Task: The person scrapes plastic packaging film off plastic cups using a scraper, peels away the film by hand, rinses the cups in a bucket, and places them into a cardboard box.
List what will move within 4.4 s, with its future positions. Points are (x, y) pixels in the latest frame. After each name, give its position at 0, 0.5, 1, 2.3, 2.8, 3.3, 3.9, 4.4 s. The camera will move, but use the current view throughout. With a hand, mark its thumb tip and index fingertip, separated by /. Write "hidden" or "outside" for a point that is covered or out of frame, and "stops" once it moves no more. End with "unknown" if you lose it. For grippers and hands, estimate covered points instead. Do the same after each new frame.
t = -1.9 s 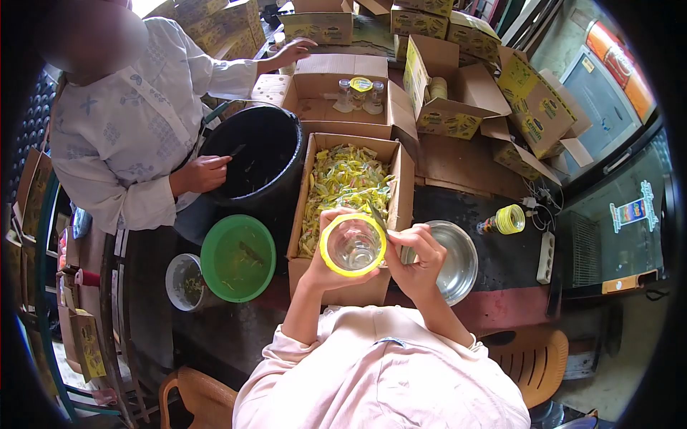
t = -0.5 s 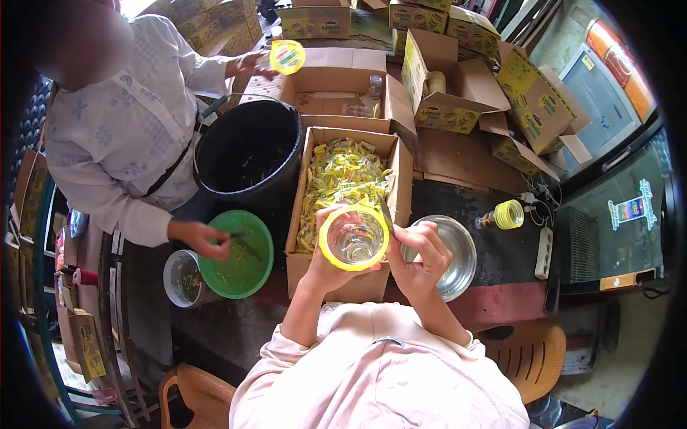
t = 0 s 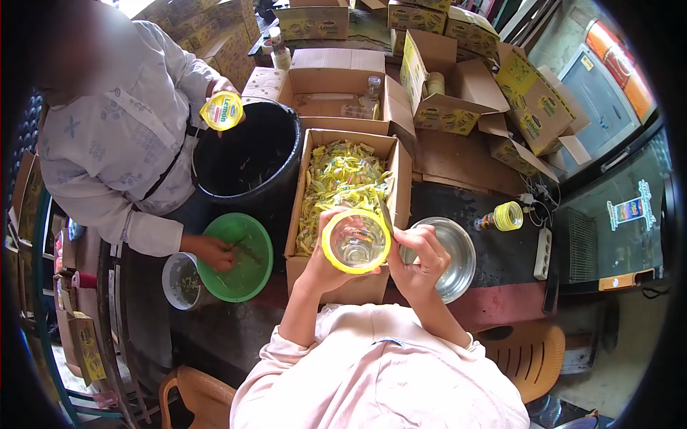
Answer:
small metal scraper blade: (388, 220) (388, 233) (388, 224) (389, 231) (389, 229) (385, 236) (386, 235) (388, 231)
left hand: (382, 274)/(357, 217) (379, 268)/(339, 211) (382, 269)/(348, 214) (379, 279)/(361, 227) (371, 281)/(358, 226) (372, 270)/(359, 220) (371, 275)/(358, 222) (373, 284)/(365, 228)
right hand: (387, 236)/(393, 235) (387, 245)/(393, 247) (385, 238)/(391, 240) (383, 243)/(390, 243) stops

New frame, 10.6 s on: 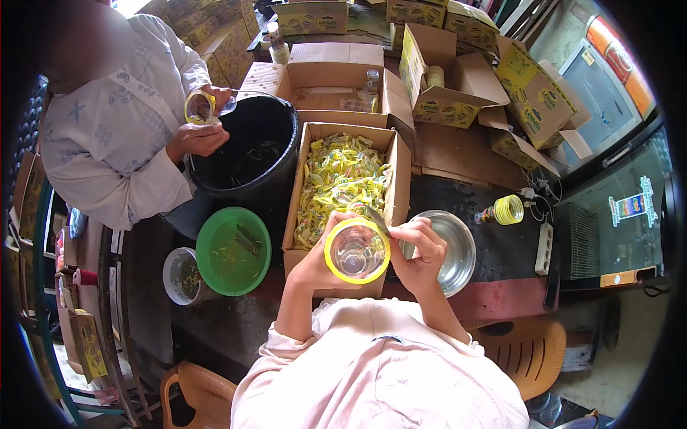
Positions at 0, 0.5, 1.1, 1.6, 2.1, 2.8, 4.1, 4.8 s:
clear plastic cup with yellow rim: (357, 251) (359, 232) (363, 235) (355, 235) (356, 239) (358, 238) (356, 222) (354, 208)
small metal scraper blade: (381, 224) (388, 216) (392, 217) (387, 220) (387, 221) (385, 219) (383, 204) (385, 190)
left hand: (370, 285)/(368, 231) (373, 256)/(354, 206) (380, 260)/(361, 211) (376, 262)/(357, 213) (373, 262)/(359, 215) (369, 267)/(362, 210) (372, 250)/(356, 198) (370, 240)/(354, 186)
right hand: (384, 237)/(390, 232) (390, 230)/(394, 226) (392, 227)/(396, 227) (390, 232)/(395, 233) (389, 232)/(392, 231) (387, 229)/(391, 227) (385, 216)/(390, 213) (391, 210)/(395, 203)

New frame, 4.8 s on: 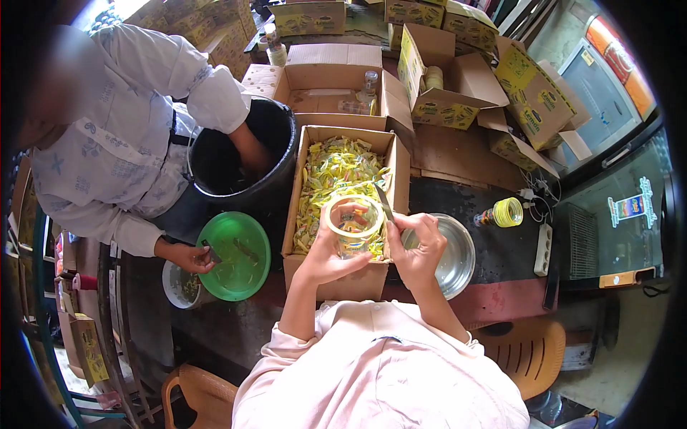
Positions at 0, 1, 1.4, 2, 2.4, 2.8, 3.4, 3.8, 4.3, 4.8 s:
small metal scraper blade: (385, 205) (387, 215) (388, 212) (385, 215) (388, 213) (387, 206) (383, 217) (381, 215) (373, 216) (379, 211)
left hand: (370, 254)/(353, 201) (365, 242)/(348, 211) (361, 245)/(343, 212) (364, 248)/(340, 219) (369, 252)/(368, 233) (370, 253)/(371, 237) (365, 238)/(349, 213) (364, 239)/(358, 213) (365, 238)/(363, 218) (367, 242)/(360, 219)
right hand: (391, 224)/(395, 219) (385, 231)/(388, 231) (387, 228)/(393, 228) (383, 234)/(389, 231) (387, 231)/(392, 231) (390, 227)/(394, 226) (384, 233)/(390, 235) (382, 230)/(388, 231) (380, 232)/(381, 234) (385, 228)/(385, 227)

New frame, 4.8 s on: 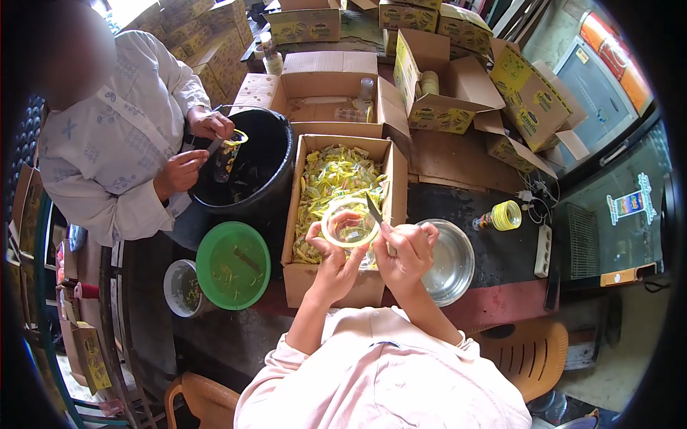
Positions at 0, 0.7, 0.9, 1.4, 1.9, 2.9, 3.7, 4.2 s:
clear plastic cup with yellow rim: (352, 226) (351, 240) (353, 240) (346, 235) (350, 241) (357, 248) (325, 240) (319, 232)
small metal scraper blade: (376, 213) (383, 221) (380, 218) (369, 223) (382, 230) (387, 234) (368, 222) (363, 213)
left hand: (364, 246)/(358, 223) (376, 261)/(353, 223) (374, 263)/(345, 219) (353, 260)/(339, 215) (364, 263)/(346, 218) (370, 270)/(357, 228) (333, 258)/(324, 220) (346, 253)/(319, 212)
right hand: (382, 231)/(382, 229) (381, 236)/(386, 234) (382, 231)/(386, 229) (384, 236)/(383, 235) (383, 246)/(389, 246) (385, 244)/(390, 247) (374, 223)/(373, 220) (371, 224)/(373, 220)

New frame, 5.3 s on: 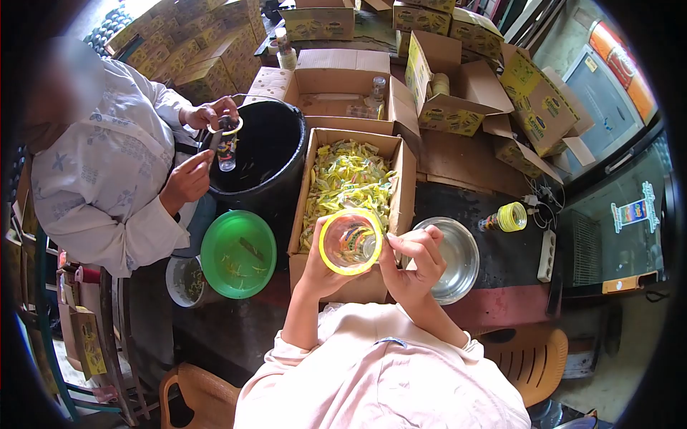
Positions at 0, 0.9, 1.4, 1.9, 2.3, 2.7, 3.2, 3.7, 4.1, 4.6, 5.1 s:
clear plastic cup with yellow rim: (351, 241) (363, 256) (363, 249) (356, 244) (359, 252) (359, 254) (363, 259) (368, 261) (357, 249) (359, 247) (361, 244)
small metal scraper blade: (385, 232) (386, 241) (394, 234) (386, 229) (378, 238) (378, 239) (377, 243) (377, 242) (392, 231) stops
left hand: (373, 270)/(346, 217) (377, 279)/(363, 231) (381, 279)/(364, 225) (381, 267)/(351, 215) (377, 271)/(353, 223) (377, 275)/(358, 226) (381, 277)/(370, 235) (383, 281)/(375, 235) (381, 278)/(361, 218) (382, 273)/(365, 223) (382, 269)/(368, 224)
right hand: (382, 240)/(388, 243) (400, 250)/(402, 252) (395, 244)/(401, 245) (396, 244)/(398, 244) (397, 243)/(396, 246) (393, 241)/(395, 245) (393, 244)/(394, 248) (395, 243)/(394, 247) (396, 235)/(402, 237) (390, 239)/(394, 240) (391, 240)/(398, 239)

